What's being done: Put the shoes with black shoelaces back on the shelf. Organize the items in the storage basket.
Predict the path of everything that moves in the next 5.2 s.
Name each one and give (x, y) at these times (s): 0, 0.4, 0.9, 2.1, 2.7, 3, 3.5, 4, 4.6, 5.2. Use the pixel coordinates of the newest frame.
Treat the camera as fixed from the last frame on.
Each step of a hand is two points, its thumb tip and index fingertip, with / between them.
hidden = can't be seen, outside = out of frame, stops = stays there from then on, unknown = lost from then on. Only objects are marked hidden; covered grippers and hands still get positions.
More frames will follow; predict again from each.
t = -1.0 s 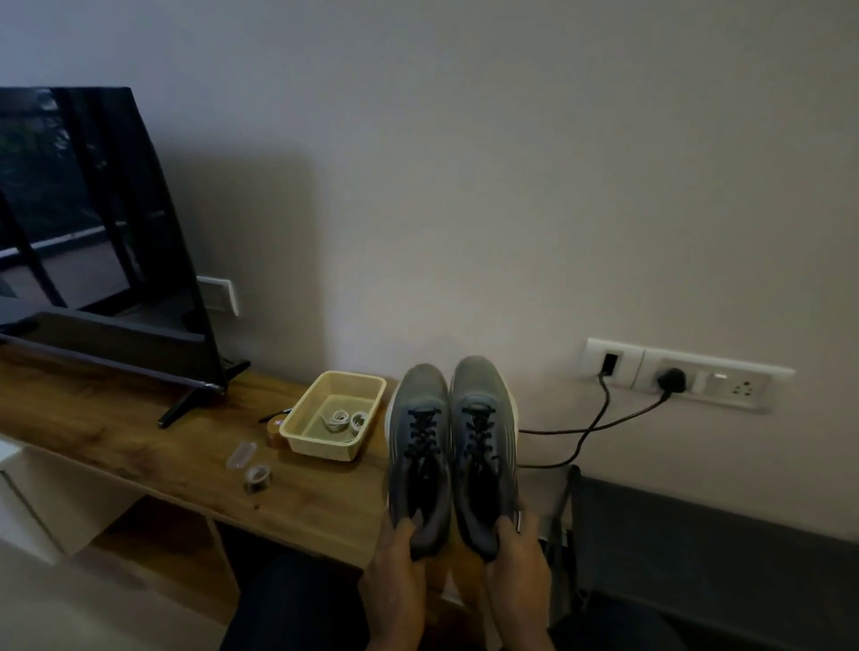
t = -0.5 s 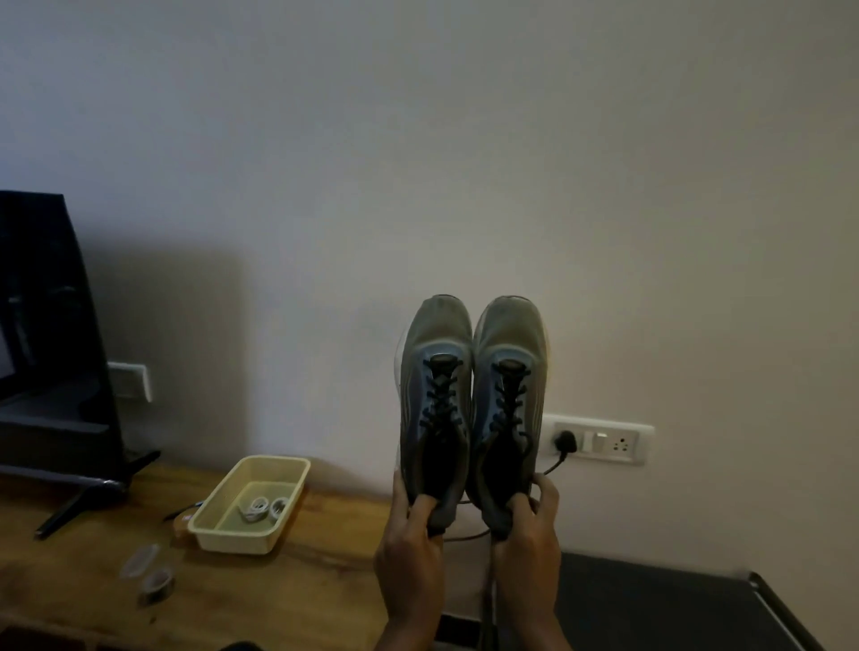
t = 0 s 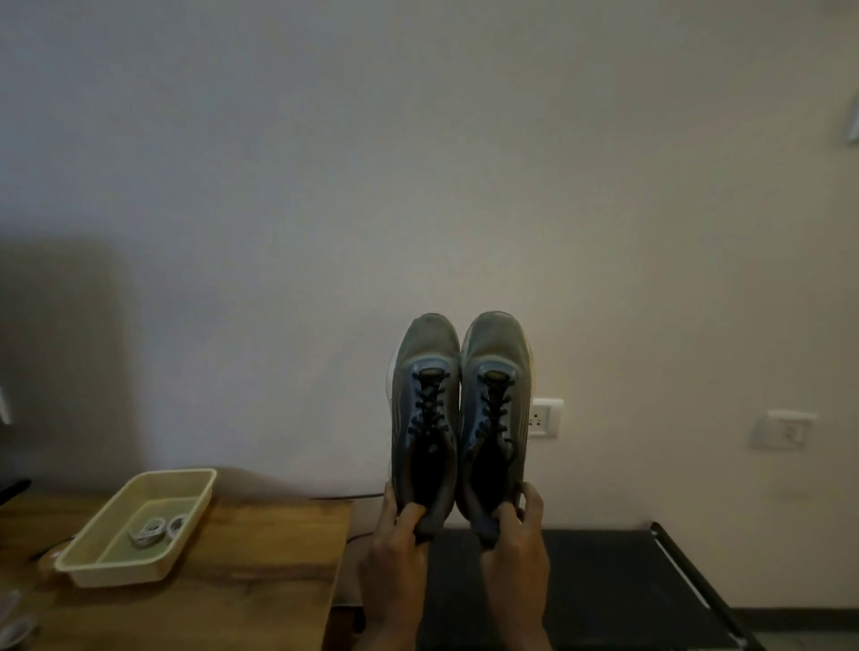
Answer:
gray sneaker with black laces: (425, 420) (462, 540) (475, 602) (470, 580) (477, 561) (477, 561) (477, 561) hidden hidden hidden
gray sneaker with black laces: (494, 420) (525, 532) (527, 581) (515, 563) (501, 557) (501, 557) hidden hidden hidden hidden
small round clear container: (13, 634) (13, 634) (13, 634) (13, 634) (13, 634) (13, 634) (53, 574) (86, 523) (113, 557) (113, 558)
small clear plastic case: (7, 604) (7, 604) (7, 604) (7, 604) (7, 604) (7, 604) (7, 604) (7, 604) outside (136, 488)
short white lace piece: hidden hidden hidden hidden (278, 582) (198, 599) (145, 544) hidden hidden (152, 558)
left hand: (438, 568)/(434, 534) (482, 603)/(473, 593) (495, 640)/(483, 623) (480, 615)/(463, 574) (264, 577)/(270, 585) (92, 605)/(97, 590) (31, 629)/(16, 611) (109, 527)/(62, 490) (8, 611)/outside (27, 555)/(40, 528)
right hand: (479, 549)/(483, 522) outside/(531, 627) outside/(543, 640) (519, 599)/(531, 574) (291, 596)/(283, 603) (186, 609)/(175, 618) (143, 545)/(134, 549) (97, 511)/(99, 513) (114, 553)/(120, 546) (141, 485)/(144, 478)

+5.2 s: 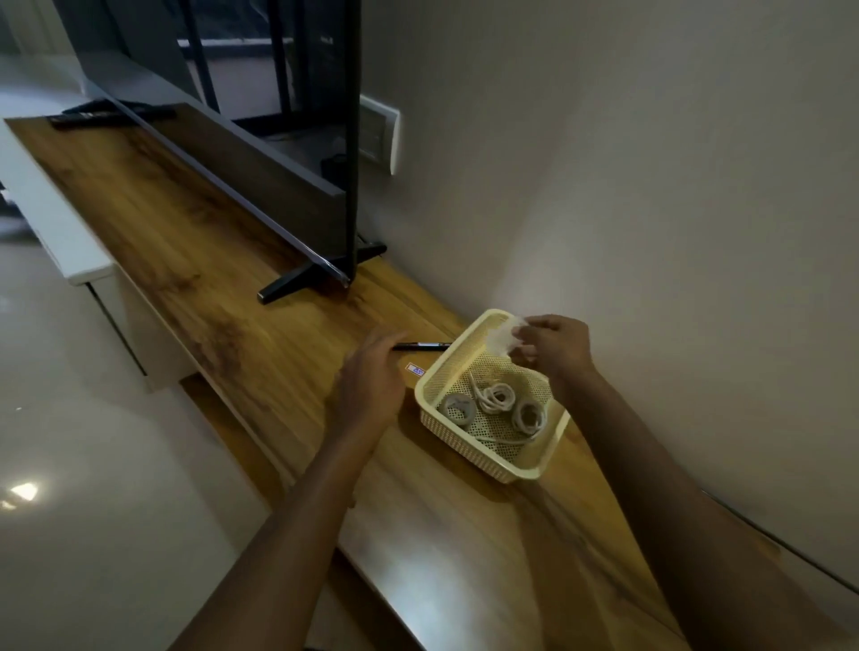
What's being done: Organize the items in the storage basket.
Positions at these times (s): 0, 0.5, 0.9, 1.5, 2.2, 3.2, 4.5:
yellow plastic basket: (494, 396) (494, 396) (494, 396) (494, 396) (494, 396) (494, 396) (535, 400)
small clear plastic case: (506, 337) (476, 371) (473, 373) (473, 373) hidden hidden hidden
small orange jar: (413, 370) (404, 353) (463, 315) (502, 351) (530, 362) stops
black pen: (421, 346) (421, 346) (423, 346) (425, 345) (531, 345) (553, 439) (553, 439)
left hand: (393, 356)/(408, 329) (411, 367)/(399, 332) (472, 336)/(439, 272) (400, 363)/(393, 334) (495, 355)/(497, 361) (507, 430)/(501, 430) (452, 374)/(438, 359)
right hand: (513, 338)/(517, 327) (488, 355)/(492, 359) (459, 332)/(463, 295) (489, 340)/(520, 343) (567, 323)/(569, 318) (517, 385)/(528, 386) (584, 423)/(599, 408)

